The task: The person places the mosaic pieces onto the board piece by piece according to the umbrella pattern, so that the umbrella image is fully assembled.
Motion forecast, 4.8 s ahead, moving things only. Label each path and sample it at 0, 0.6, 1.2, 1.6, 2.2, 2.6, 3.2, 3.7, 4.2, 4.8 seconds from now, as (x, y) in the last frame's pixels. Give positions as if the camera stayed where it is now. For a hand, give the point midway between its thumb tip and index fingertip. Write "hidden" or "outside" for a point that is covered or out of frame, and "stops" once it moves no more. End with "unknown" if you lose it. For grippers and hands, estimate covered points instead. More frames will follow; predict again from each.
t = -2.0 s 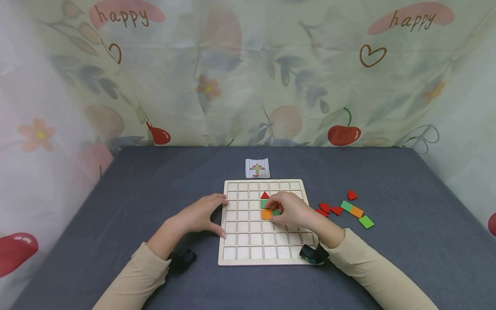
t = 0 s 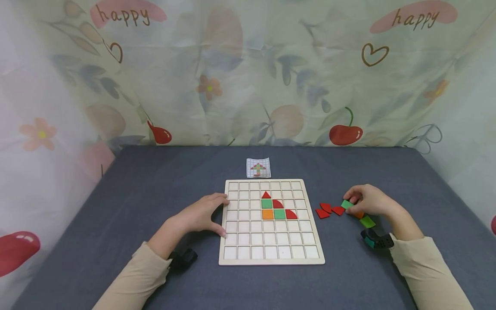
green square tile: (347, 205) (334, 197) (309, 198) (294, 201) (279, 206) (268, 211) (259, 213) stops
right hand: (341, 204) (329, 198) (306, 199) (292, 202) (278, 207) (267, 211) (259, 214) (256, 214) (257, 211) (299, 195)

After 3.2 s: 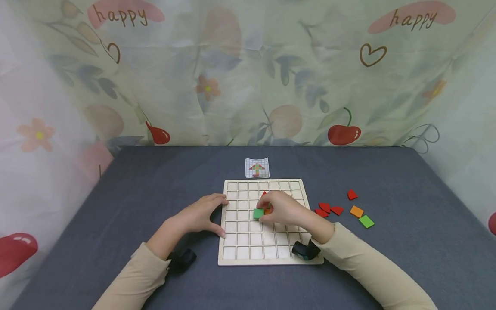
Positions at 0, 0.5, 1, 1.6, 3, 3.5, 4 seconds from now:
red quarter-circle tile: (325, 207) (325, 207) (325, 207) (325, 207) (322, 199) (313, 198) (302, 197)
right hand: (258, 214) (255, 214) (256, 211) (298, 195) (318, 200) (309, 198) (298, 197)

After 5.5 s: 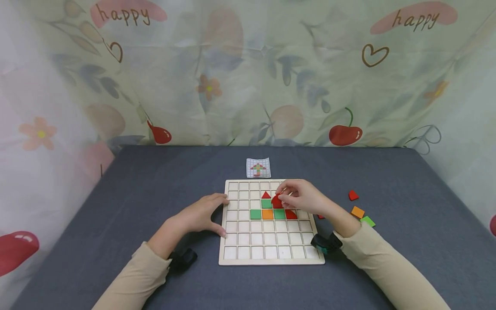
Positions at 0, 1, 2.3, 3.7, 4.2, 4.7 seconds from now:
red quarter-circle tile: (276, 201) (257, 204) stops
red quarter-circle tile: (321, 217) hidden hidden (320, 211) (318, 204) (308, 199)
right hand: (277, 196) (258, 199) (262, 196) (317, 213) (314, 205) (303, 200)

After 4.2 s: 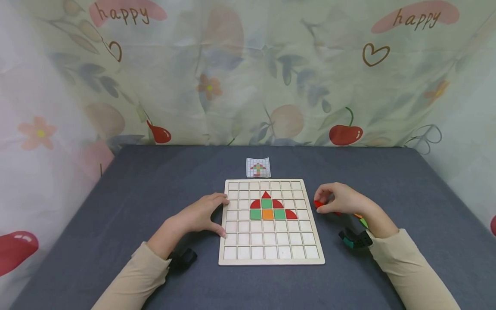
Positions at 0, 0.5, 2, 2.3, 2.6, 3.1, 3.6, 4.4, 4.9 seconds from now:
red quarter-circle tile: (319, 204) (308, 199) (270, 204) (261, 207) (254, 209) (246, 213) stops
right hand: (314, 205) (304, 200) (269, 204) (263, 206) (255, 208) (247, 211) (246, 214) (252, 209) (290, 197)

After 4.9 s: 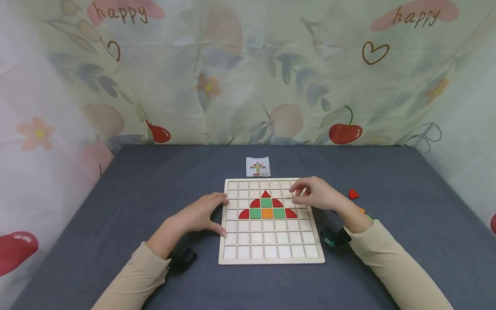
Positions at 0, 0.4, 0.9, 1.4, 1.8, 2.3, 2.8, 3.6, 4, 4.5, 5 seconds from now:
lime green square tile: (369, 217) (369, 217) (369, 217) (368, 222) (364, 212) (347, 200) (325, 200) (300, 208) (290, 213) (281, 217) (273, 222)
right hand: (290, 196) (319, 196) (345, 204) (356, 213) (356, 210) (338, 200) (318, 199) (295, 209) (288, 213) (280, 218) (271, 223)

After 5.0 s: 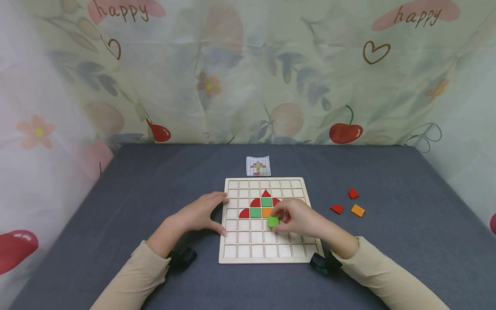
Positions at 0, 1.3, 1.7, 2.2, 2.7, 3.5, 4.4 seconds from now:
orange square tile: (357, 210) (357, 210) (357, 210) (357, 210) (357, 210) (345, 202) (309, 205)
right hand: (271, 222) (274, 218) (301, 203) (337, 202) (350, 210) (340, 203) (305, 205)

